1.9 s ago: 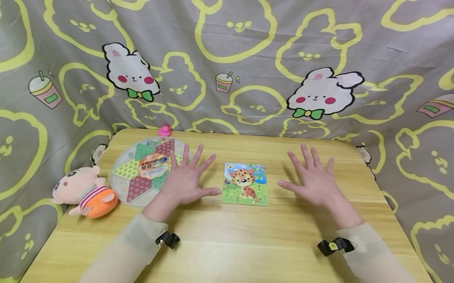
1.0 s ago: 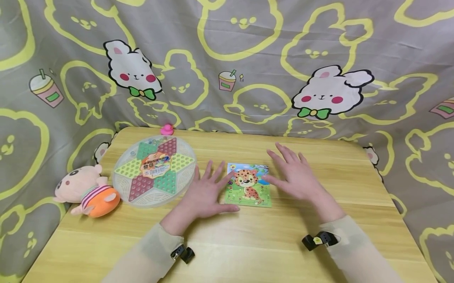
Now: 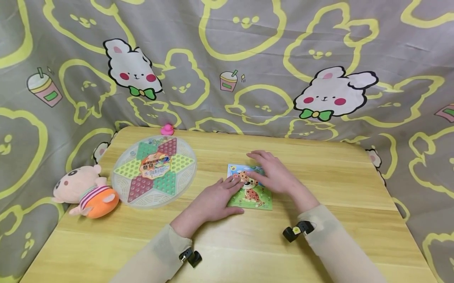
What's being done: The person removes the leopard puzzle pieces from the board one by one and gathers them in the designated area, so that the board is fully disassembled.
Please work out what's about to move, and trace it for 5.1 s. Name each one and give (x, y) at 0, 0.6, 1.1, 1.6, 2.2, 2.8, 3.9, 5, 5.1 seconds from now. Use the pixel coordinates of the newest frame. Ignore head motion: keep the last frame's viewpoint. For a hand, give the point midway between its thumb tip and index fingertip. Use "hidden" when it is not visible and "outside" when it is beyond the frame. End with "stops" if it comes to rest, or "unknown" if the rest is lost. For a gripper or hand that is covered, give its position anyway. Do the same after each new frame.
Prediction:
puzzle piece with sky, bee and leopard ear: (235, 170) (235, 170) (235, 170) (235, 170) (233, 169) (233, 170) (234, 170) (254, 164) (257, 165)
right hand: (247, 163) (238, 170) (236, 171) (235, 172) (236, 172) (236, 172) (239, 172) (255, 168) (259, 167)

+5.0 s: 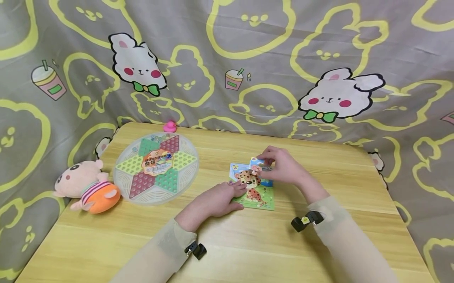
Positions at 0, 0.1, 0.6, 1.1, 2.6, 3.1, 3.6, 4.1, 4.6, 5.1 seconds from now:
puzzle piece with sky, bee and leopard ear: (257, 164) (260, 165) (277, 167) (286, 172) (282, 171) hidden hidden hidden hidden hidden
left hand: (247, 199) (247, 199) (247, 200) (247, 200) (248, 200) (256, 203) stops
right hand: (258, 168) (262, 167) (280, 171) (290, 175) (278, 168) (261, 172) (253, 173) (250, 174) stops

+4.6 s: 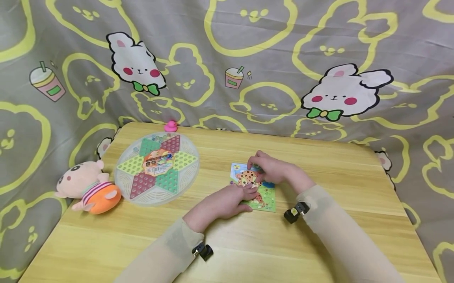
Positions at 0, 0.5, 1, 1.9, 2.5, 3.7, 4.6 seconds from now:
right hand: (252, 176) (250, 176) (252, 175) (251, 176) (251, 174) (255, 175) (261, 173)

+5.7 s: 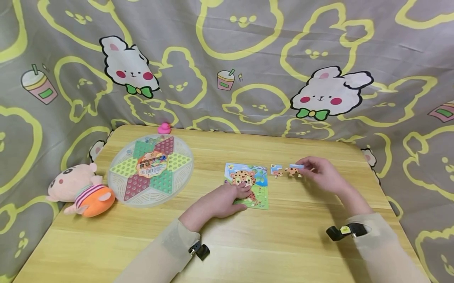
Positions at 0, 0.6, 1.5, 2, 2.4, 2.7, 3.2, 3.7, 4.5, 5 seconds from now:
left hand: (250, 202) (251, 202) (250, 202) (251, 202) (253, 201) (262, 202) stops
right hand: (299, 170) (299, 169) (299, 171) (298, 167) (283, 165) (267, 170) (257, 175) stops

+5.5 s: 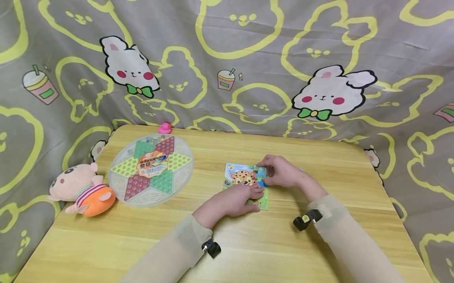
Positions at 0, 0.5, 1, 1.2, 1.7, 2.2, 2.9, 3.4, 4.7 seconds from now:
blue-green corner puzzle piece: (261, 172) (264, 172) (283, 171) (293, 172) (313, 174) (318, 176) (318, 175) (317, 176) hidden
right hand: (261, 174) (265, 173) (283, 172) (295, 173) (314, 174) (319, 177) (318, 178) (320, 178) (290, 178)

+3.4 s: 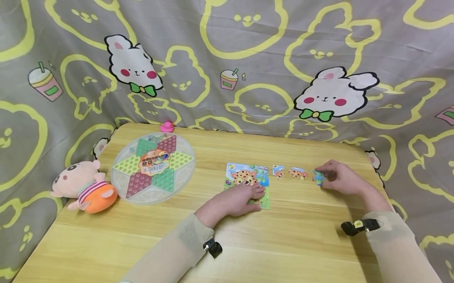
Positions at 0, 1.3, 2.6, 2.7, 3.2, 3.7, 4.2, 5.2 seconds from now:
left hand: (264, 202) (260, 204) (241, 212) stops
right hand: (321, 179) (291, 178) (246, 181) (242, 182) (236, 182) stops

